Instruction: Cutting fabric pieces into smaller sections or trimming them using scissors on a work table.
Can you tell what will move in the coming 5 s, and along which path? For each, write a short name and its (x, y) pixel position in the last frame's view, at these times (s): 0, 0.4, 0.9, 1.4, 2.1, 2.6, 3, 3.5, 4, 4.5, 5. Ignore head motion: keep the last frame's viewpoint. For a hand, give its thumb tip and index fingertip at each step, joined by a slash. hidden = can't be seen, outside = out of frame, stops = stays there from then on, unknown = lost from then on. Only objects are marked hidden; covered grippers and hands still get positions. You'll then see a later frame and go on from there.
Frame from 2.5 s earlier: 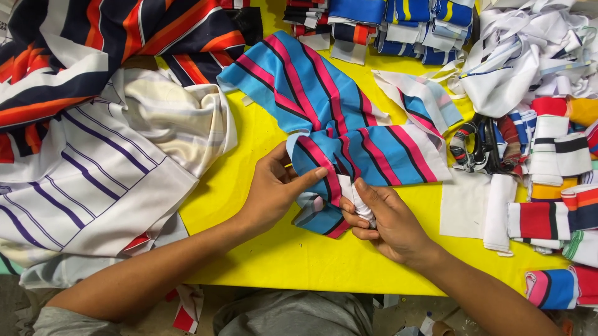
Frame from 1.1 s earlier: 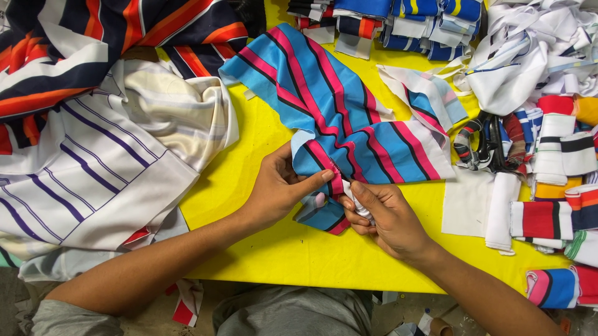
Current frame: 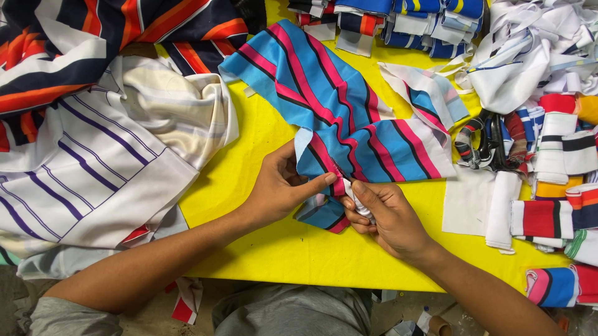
left hand: (336, 180)/(328, 138) (338, 181)/(329, 137) (339, 187)/(328, 140) (341, 181)/(328, 135) (333, 179)/(323, 143) (333, 182)/(324, 146) (335, 184)/(325, 145) (338, 187)/(325, 144) (325, 176)/(317, 140) stops

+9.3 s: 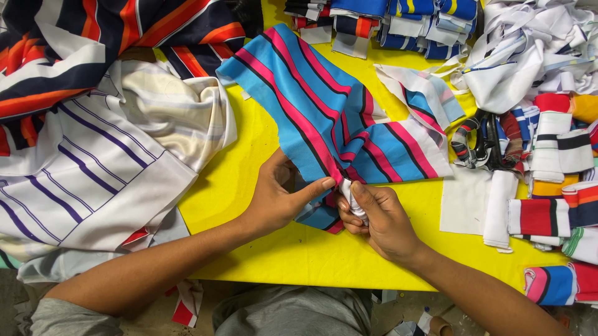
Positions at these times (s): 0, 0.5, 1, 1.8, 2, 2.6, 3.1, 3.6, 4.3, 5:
left hand: (330, 182)/(321, 139) (331, 184)/(320, 139) (333, 188)/(320, 142) (332, 196)/(323, 158) (331, 197)/(323, 162) (332, 199)/(325, 164) (338, 206)/(333, 170) (324, 187)/(324, 163) (322, 180)/(318, 148) (323, 181)/(319, 147)

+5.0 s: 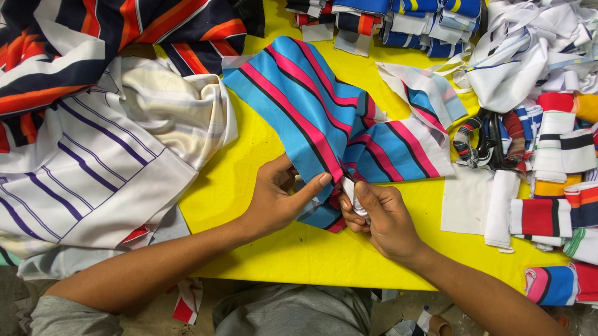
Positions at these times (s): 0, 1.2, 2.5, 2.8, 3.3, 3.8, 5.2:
left hand: (324, 180)/(321, 146) (327, 185)/(324, 152) (330, 194)/(328, 167) (334, 197)/(331, 171) (333, 194)/(330, 174) (336, 199)/(333, 177) (318, 174)/(323, 157)

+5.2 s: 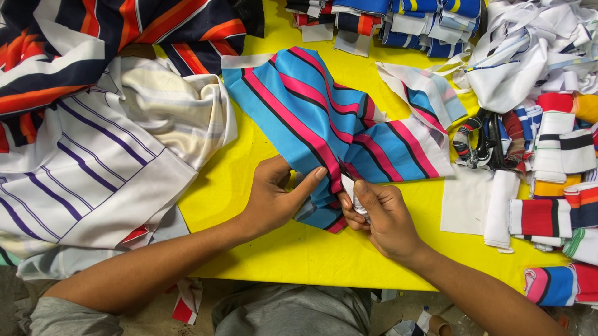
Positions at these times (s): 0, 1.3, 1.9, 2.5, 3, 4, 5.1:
left hand: (317, 173)/(322, 156) (324, 187)/(326, 173) (331, 195)/(328, 184) (317, 172)/(321, 156) (317, 178)/(319, 159) (322, 186)/(323, 164) (330, 197)/(329, 170)

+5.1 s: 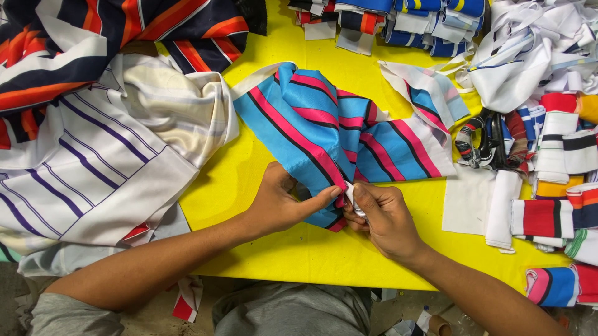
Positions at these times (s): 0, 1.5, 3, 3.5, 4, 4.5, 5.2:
left hand: (331, 197)/(331, 170) (328, 173)/(327, 161) (325, 178)/(319, 147) (327, 181)/(323, 147) (328, 184)/(324, 150) (322, 178)/(321, 150) (326, 177)/(321, 172)
right hand: (355, 186)/(348, 215) (349, 191)/(332, 199) (354, 189)/(333, 192) (353, 190)/(333, 186) (356, 191)/(333, 189) (357, 189)/(334, 199) (353, 190)/(341, 219)

